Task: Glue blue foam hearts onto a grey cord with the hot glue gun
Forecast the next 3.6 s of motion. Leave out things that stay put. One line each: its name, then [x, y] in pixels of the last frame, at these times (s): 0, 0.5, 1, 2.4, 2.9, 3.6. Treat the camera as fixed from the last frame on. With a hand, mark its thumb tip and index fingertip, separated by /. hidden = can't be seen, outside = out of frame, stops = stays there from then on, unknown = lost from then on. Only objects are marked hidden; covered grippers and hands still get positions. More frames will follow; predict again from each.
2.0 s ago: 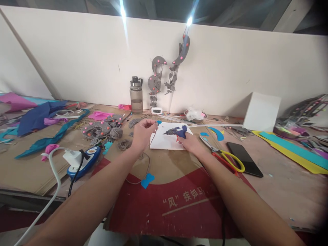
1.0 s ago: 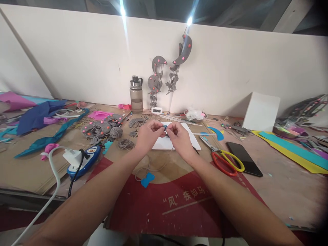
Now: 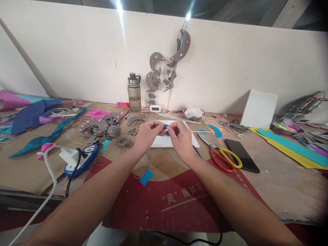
small blue foam heart: [166, 127] [166, 128] [167, 128] [167, 129] [167, 131] [142, 116]
left hand: [165, 125]/[164, 127] [164, 127]/[164, 127] [165, 128]/[165, 129] [166, 127]/[164, 130] [165, 131]/[166, 132] [141, 115]/[141, 116]
right hand: [169, 127]/[169, 130] [170, 127]/[171, 126] [170, 127]/[169, 130] [171, 127]/[170, 130] [172, 130]/[170, 130] [163, 134]/[160, 136]

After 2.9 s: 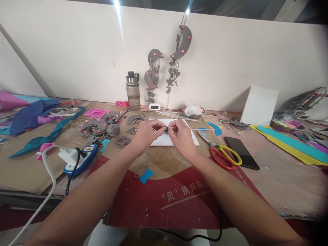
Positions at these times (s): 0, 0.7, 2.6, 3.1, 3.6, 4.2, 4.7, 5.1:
blue hot glue gun: [167, 132] hidden [179, 117] [172, 122] stops
small blue foam heart: [167, 129] [141, 114] [153, 121] stops
left hand: [165, 130]/[165, 130] [140, 114]/[140, 114] [152, 119]/[151, 122] [152, 117]/[151, 120] stops
right hand: [171, 128]/[169, 129] [163, 133]/[159, 134] [176, 126]/[177, 119] [170, 129]/[171, 119] stops

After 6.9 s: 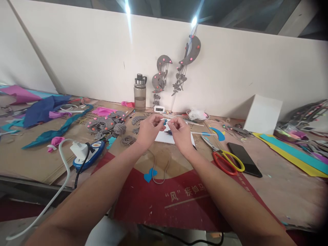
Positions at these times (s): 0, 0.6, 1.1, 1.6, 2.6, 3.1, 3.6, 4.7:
blue hot glue gun: [170, 133] [170, 133] [170, 133] [170, 133] [170, 133] [177, 134] [181, 130] [176, 123]
small blue foam heart: [165, 122] [167, 124] [167, 125] [169, 128] [154, 119] [154, 116] [158, 120] [158, 121]
left hand: [165, 121]/[164, 120] [166, 123]/[166, 125] [165, 125]/[166, 127] [168, 129]/[170, 128] [152, 117]/[152, 118] [154, 114]/[152, 116] [158, 119]/[156, 121] [159, 119]/[156, 122]
right hand: [169, 123]/[169, 125] [171, 123]/[170, 127] [170, 124]/[168, 126] [173, 126]/[171, 129] [163, 133]/[161, 138] [181, 138]/[185, 137] [185, 139]/[186, 135] [175, 131]/[176, 125]

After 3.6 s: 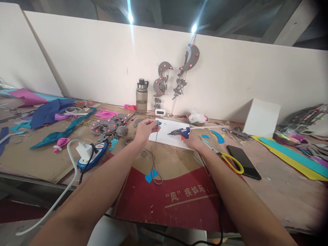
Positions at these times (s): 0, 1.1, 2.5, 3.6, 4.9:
blue hot glue gun: [181, 133] [176, 126] [176, 127] [181, 130] hidden
small blue foam heart: [159, 123] [160, 124] [160, 124] [160, 123] [171, 132]
left hand: [159, 121]/[157, 123] [160, 122]/[157, 124] [160, 122]/[157, 125] [160, 122]/[158, 123] [171, 130]/[170, 131]
right hand: [186, 141]/[187, 138] [175, 133]/[176, 128] [175, 134]/[176, 128] [180, 135]/[182, 137] [172, 132]/[173, 134]

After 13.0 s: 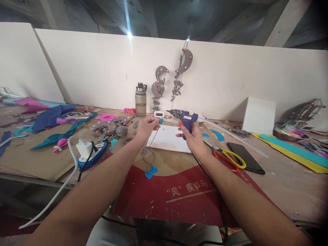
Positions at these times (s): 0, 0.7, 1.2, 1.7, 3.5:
blue hot glue gun: [186, 119] [179, 124] stops
right hand: [182, 126]/[185, 120] [176, 131]/[177, 128] [176, 132]/[177, 128] [176, 132]/[177, 126] [177, 131]/[179, 124]

